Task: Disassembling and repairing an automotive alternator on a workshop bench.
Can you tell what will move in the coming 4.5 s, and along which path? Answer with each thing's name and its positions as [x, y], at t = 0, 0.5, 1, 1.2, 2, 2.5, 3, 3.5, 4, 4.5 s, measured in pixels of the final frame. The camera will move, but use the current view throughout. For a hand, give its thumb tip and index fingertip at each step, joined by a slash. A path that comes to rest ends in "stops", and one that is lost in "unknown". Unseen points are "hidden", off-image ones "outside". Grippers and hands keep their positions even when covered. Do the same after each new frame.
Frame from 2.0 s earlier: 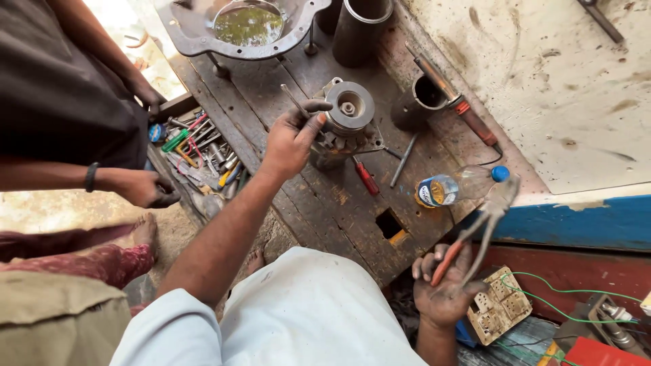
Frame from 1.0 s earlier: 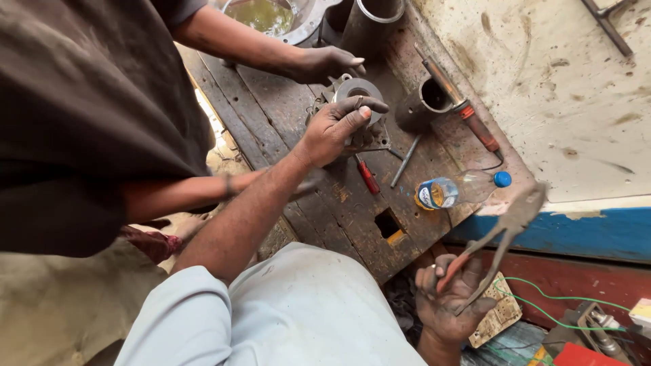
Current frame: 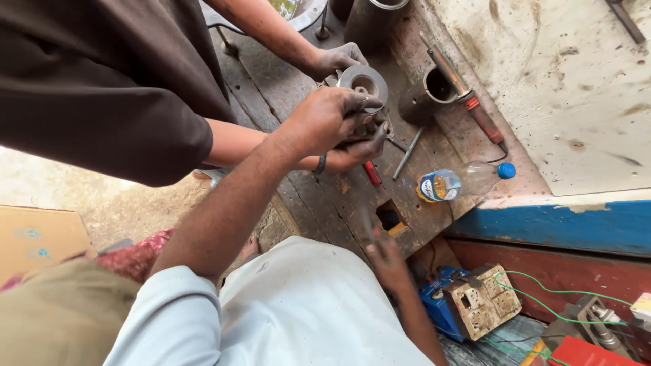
pliers with a red-orange handle: [370, 228] [346, 229] [365, 229] [373, 223] [427, 156] [492, 228] [521, 205] [394, 160] [465, 168] [463, 146]
thin metal punch rod: [374, 114] [367, 108] [370, 108] [370, 108] [383, 136] [390, 144] [382, 128] [377, 146] [375, 132] [333, 59]
left hand: [368, 118]/[377, 103] [366, 119]/[375, 100] [368, 122]/[379, 108] [368, 121]/[378, 110] [369, 146]/[377, 138] [377, 150]/[378, 143] [368, 141]/[371, 133] [368, 157]/[368, 147] [364, 140]/[366, 133] [347, 77]/[348, 71]
right hand: [370, 247]/[370, 236] [350, 254]/[360, 238] [364, 255]/[373, 230] [371, 252]/[379, 227] [383, 196]/[418, 155] [424, 217]/[448, 215] [431, 233]/[506, 216] [377, 206]/[413, 165] [410, 211]/[454, 182] [422, 202]/[471, 155]

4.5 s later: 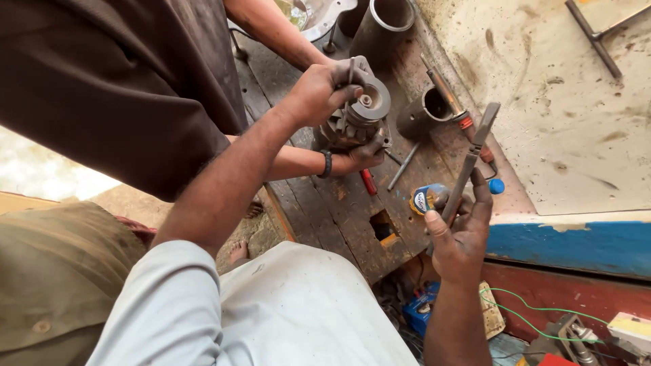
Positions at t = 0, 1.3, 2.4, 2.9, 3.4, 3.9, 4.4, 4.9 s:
pliers with a red-orange handle: [469, 165] [413, 108] [375, 6] [363, 23] [355, 43] outside [391, 7] [331, 64]
thin metal punch rod: [350, 77] [329, 94] [334, 95] [337, 97] [337, 98] [327, 94] [322, 97] [320, 96]
left hand: [361, 95]/[363, 90] [339, 105]/[341, 97] [342, 100]/[342, 87] [345, 100]/[347, 86] [343, 103]/[343, 92] [335, 101]/[337, 91] [334, 100]/[333, 93] [325, 104]/[326, 96]
right hand: [430, 215]/[475, 173] [416, 166]/[430, 111] [393, 62]/outside [386, 64]/[379, 11] [381, 77]/[371, 31] [400, 12]/outside [349, 58]/[327, 3] [370, 86]/[349, 41]

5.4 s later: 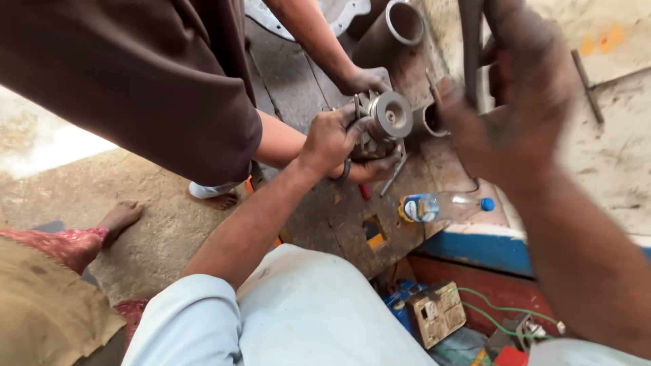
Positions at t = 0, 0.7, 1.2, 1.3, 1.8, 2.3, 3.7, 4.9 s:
pliers with a red-orange handle: [472, 49] [355, 238] [361, 217] stops
thin metal punch rod: [357, 114] [363, 174] [335, 160] [332, 167] [339, 185] [340, 173] [342, 168] [339, 191]
red-handled screwdriver: [364, 191] [364, 191] [376, 193] [377, 193] [499, 222] [492, 137] [489, 96] [485, 135]
left hand: [366, 123]/[364, 116] [386, 166]/[389, 156] [350, 168]/[350, 154] [350, 172]/[344, 146] [358, 166]/[339, 116] [364, 156]/[346, 106] [369, 153]/[351, 111] [330, 200]/[334, 196]
right hand: [418, 116]/[428, 71] [353, 263]/[365, 240] [369, 202]/[382, 196] [373, 200]/[383, 195] [553, 241]/[549, 224] [552, 144]/[547, 130] [528, 76]/[491, 93] [535, 112]/[505, 111]

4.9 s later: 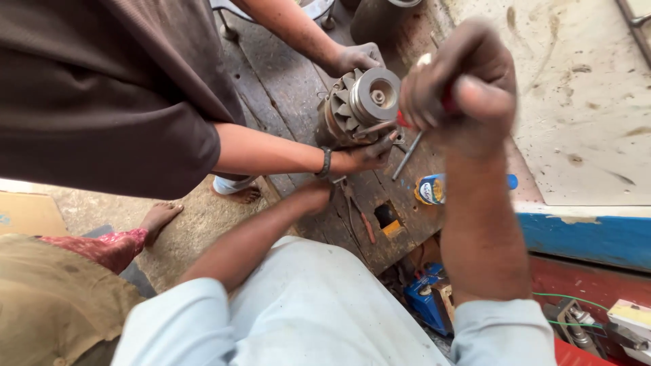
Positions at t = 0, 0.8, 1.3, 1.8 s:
thin metal punch rod: [334, 182] [368, 190] stops
red-handled screwdriver: [409, 118] [457, 130] [440, 97] [442, 70]
left hand: [324, 192]/[330, 187] [424, 128]/[444, 81] [445, 106]/[443, 86] [448, 94]/[444, 76]
right hand: [481, 79]/[451, 83] [511, 90]/[460, 102] unknown

